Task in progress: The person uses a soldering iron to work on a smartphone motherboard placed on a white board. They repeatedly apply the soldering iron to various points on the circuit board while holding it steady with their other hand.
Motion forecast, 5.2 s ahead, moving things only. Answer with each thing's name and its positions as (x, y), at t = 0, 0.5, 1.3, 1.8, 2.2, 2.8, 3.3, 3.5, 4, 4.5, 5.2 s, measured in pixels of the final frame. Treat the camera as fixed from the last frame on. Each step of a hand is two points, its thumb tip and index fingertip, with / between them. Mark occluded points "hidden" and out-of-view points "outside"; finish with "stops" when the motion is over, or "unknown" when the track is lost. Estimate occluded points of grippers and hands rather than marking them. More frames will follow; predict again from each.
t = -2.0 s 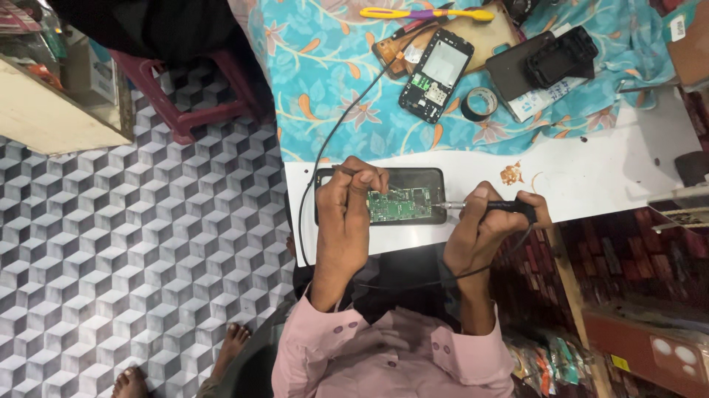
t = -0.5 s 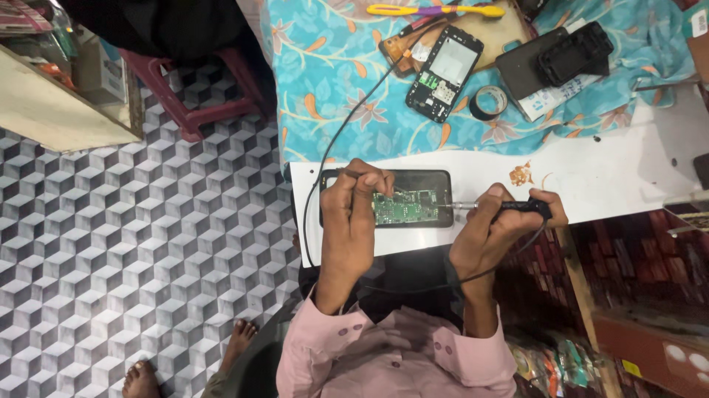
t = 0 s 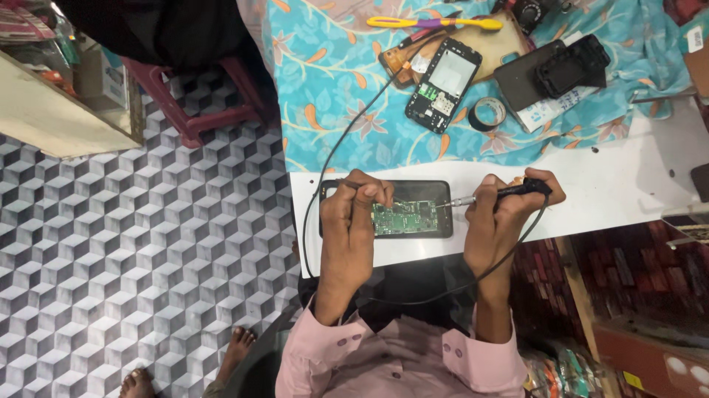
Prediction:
black-handled soldering iron: (498, 193) (492, 183) (491, 185) (492, 188) (485, 181) (484, 179) (497, 185) (498, 183) (489, 184) (490, 192) (496, 204)
right hand: (490, 182)/(524, 175) (468, 175)/(469, 206) (473, 173)/(507, 166) (474, 174)/(515, 162) (472, 167)/(500, 159) (469, 173)/(498, 152) (473, 181)/(468, 213) (480, 171)/(477, 183) (478, 177)/(504, 162) (474, 182)/(492, 173) (486, 195)/(480, 214)

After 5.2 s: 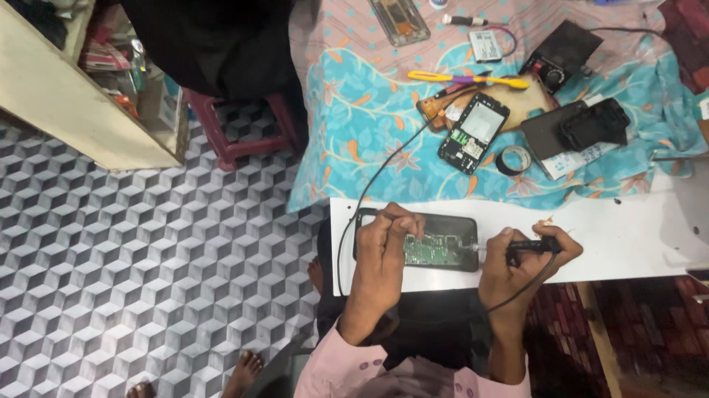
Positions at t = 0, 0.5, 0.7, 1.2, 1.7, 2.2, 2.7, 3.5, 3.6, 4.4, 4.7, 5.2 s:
black-handled soldering iron: (512, 247) (512, 247) (514, 247) (513, 247) (515, 250) (512, 249) (514, 249) (523, 255) (525, 253) (519, 242) (516, 238) (519, 236)
right hand: (503, 237)/(496, 254) (504, 239)/(499, 256) (507, 236)/(528, 239) (503, 234)/(526, 231) (501, 236)/(498, 256) (502, 237)/(525, 230) (506, 236)/(527, 231) (522, 241)/(546, 242) (523, 243)/(555, 240) (514, 223)/(541, 222) (509, 221)/(539, 217) (507, 219)/(539, 219)

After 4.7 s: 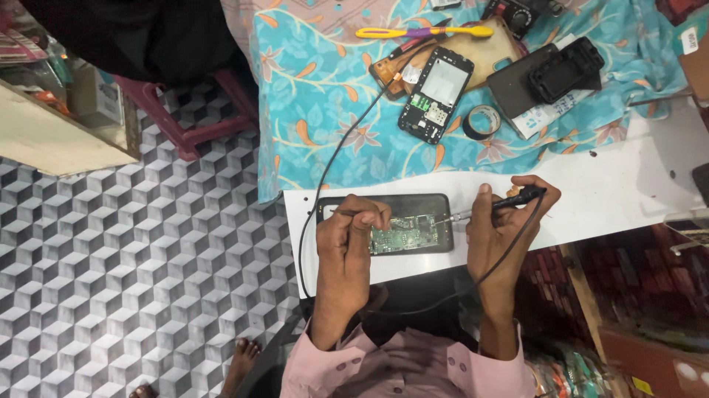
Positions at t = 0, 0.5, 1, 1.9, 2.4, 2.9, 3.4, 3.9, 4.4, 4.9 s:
black-handled soldering iron: (493, 206) (496, 203) (497, 211) (497, 200) (495, 198) (495, 196) (492, 205) (495, 222) stops
left hand: (370, 208)/(378, 225) (367, 205)/(379, 221) (366, 206)/(380, 227) (368, 200)/(379, 221) (366, 203)/(380, 224) (371, 203)/(381, 222) (383, 217)/(384, 222) (379, 214)/(387, 232) (376, 206)/(388, 212) (369, 208)/(373, 197)
right hand: (484, 188)/(515, 180) (481, 186)/(516, 182) (487, 191)/(524, 187) (487, 182)/(522, 175) (489, 182)/(522, 174) (484, 190)/(514, 174) (482, 194)/(543, 188) (486, 206)/(520, 198) (489, 211)/(525, 198) (497, 208)/(532, 195)

